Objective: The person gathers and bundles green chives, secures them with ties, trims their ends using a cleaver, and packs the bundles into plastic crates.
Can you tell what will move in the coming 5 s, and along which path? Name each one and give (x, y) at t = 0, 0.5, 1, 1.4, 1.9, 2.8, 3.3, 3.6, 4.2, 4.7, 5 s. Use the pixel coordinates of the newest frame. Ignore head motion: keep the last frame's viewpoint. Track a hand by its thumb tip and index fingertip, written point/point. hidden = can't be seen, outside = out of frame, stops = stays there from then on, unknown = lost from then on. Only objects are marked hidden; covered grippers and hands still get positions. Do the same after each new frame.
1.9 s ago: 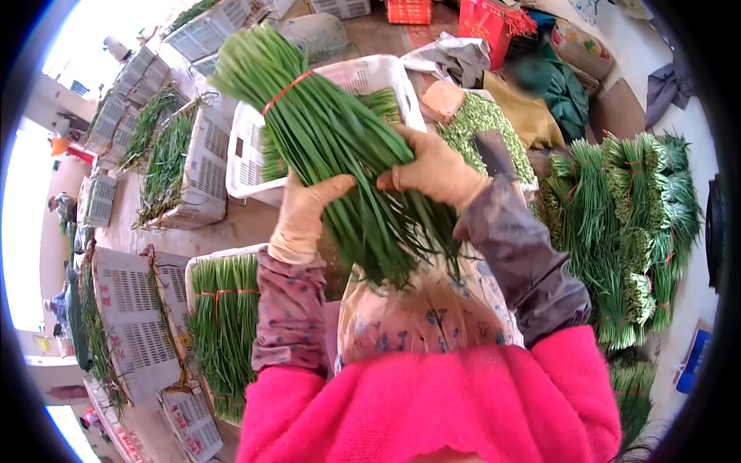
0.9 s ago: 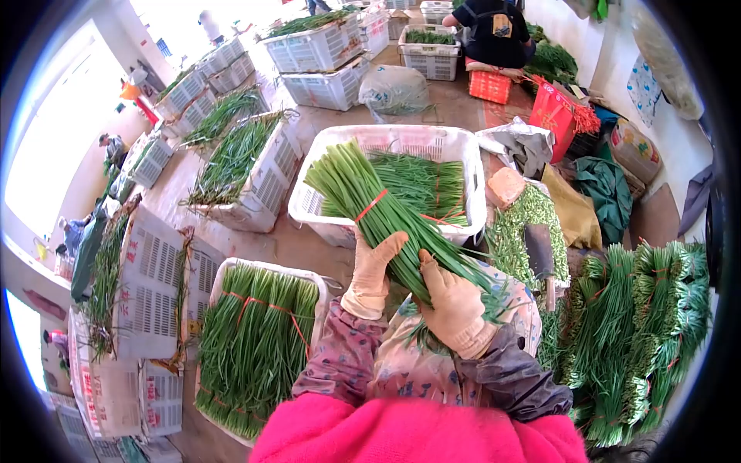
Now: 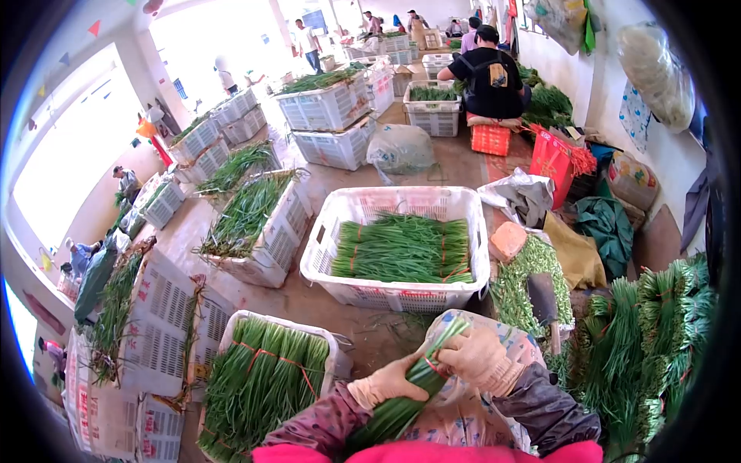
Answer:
bundle of green chives with a red tie: (415, 384) (432, 392) (425, 386) (405, 372) (449, 371) (414, 298) (440, 302) (449, 313) (372, 291) (422, 332) (473, 354)
left hand: (428, 396)/(437, 352) (444, 407)/(451, 364) (425, 396)/(432, 361) (399, 378)/(415, 354) (426, 379)/(455, 361) (419, 317)/(413, 284) (438, 336)/(416, 283) (418, 367)/(418, 283) (393, 325)/(384, 296) (418, 370)/(407, 325) (457, 389)/(451, 340)
right hand: (447, 367)/(440, 356) (473, 371)/(468, 367) (564, 317)/(564, 314) (553, 373)/(556, 363) (494, 357)/(478, 317) (428, 351)/(431, 301) (436, 306)/(472, 263) (450, 335)/(460, 266) (405, 368)/(411, 316) (462, 358)/(454, 302) (502, 342)/(490, 325)

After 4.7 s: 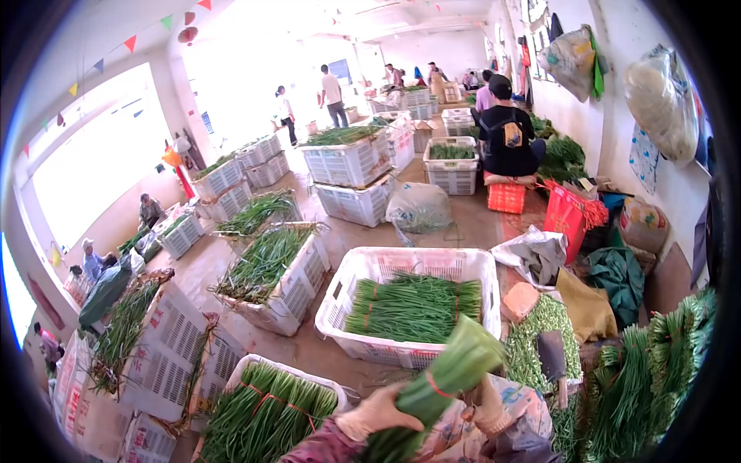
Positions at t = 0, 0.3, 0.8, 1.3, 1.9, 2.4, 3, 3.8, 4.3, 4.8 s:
bundle of green chives with a red tie: (431, 391) (479, 411) (490, 382) (446, 386) (369, 366) (325, 367) (319, 374) (451, 412) (446, 428) (486, 417)
left hand: (424, 426)/(417, 384) (461, 443)/(459, 398) (372, 418)/(357, 380) (449, 428)/(446, 373) (391, 399)/(379, 365) (304, 365)/(301, 355) (308, 378)/(298, 364) (422, 415)/(416, 364) (391, 335)/(401, 289) (421, 410)/(422, 409)
right hand: (467, 415)/(463, 364) (507, 400)/(497, 384) (516, 387)/(519, 354) (448, 401)/(465, 342) (413, 419)/(414, 372) (465, 375)/(468, 347) (427, 375)/(422, 358) (477, 404)/(472, 379) (516, 398)/(499, 392) (530, 399)/(517, 396)

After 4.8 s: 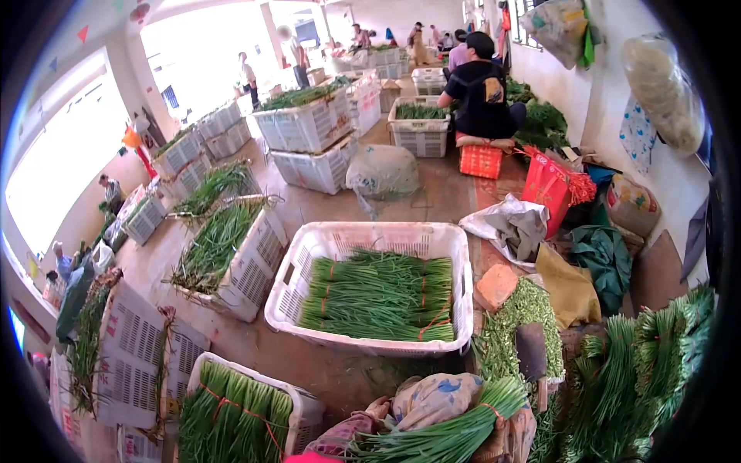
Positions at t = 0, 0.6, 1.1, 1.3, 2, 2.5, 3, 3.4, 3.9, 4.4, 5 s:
bundle of green chives with a red tie: (454, 431) (469, 419) (465, 402) (437, 414) (424, 443) (363, 422) (263, 389) (268, 391) (279, 408) (341, 424) (246, 406)
left hand: (389, 404)/(390, 402) (405, 399)/(402, 400) (335, 331)/(333, 316) (271, 178)/(248, 141) outside/(410, 404) (386, 456)/(359, 405) (239, 390)/(246, 372) (246, 390)/(254, 374) (303, 433)/(283, 396) outside/(306, 392) (227, 401)/(217, 383)
right hand: (504, 416)/(489, 407) (520, 388)/(508, 381) (510, 393)/(500, 373) (472, 419)/(467, 376) outside/(447, 412) outside/(401, 410) (445, 402)/(456, 375) (336, 440)/(347, 397) (323, 446)/(325, 394) (332, 436)/(349, 392) (345, 444)/(336, 419)

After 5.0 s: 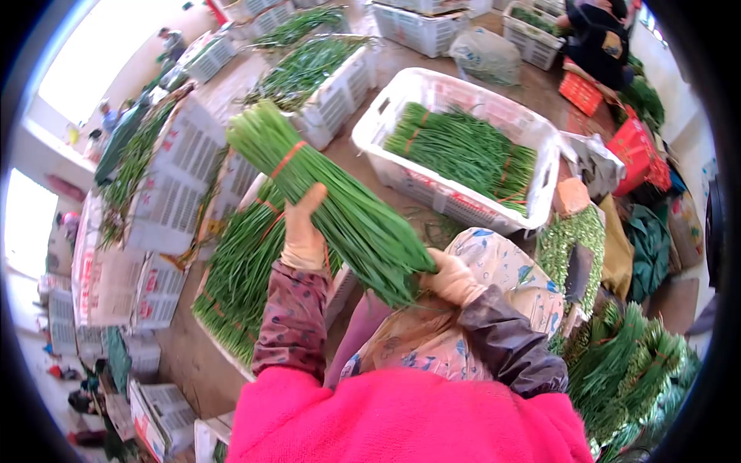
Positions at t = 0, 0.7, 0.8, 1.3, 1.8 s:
bundle of green chives with a red tie: (333, 206) (276, 249) (272, 254) (223, 270) (235, 256)
left hand: (323, 190)/(312, 171) (222, 257)/(240, 232) (219, 262)/(233, 238) (192, 284)/(200, 253) (221, 271)/(223, 236)
right hand: (418, 279)/(416, 248) (329, 327)/(317, 284) (332, 323)/(316, 283) (372, 285)/(368, 272) (333, 247)/(330, 248)

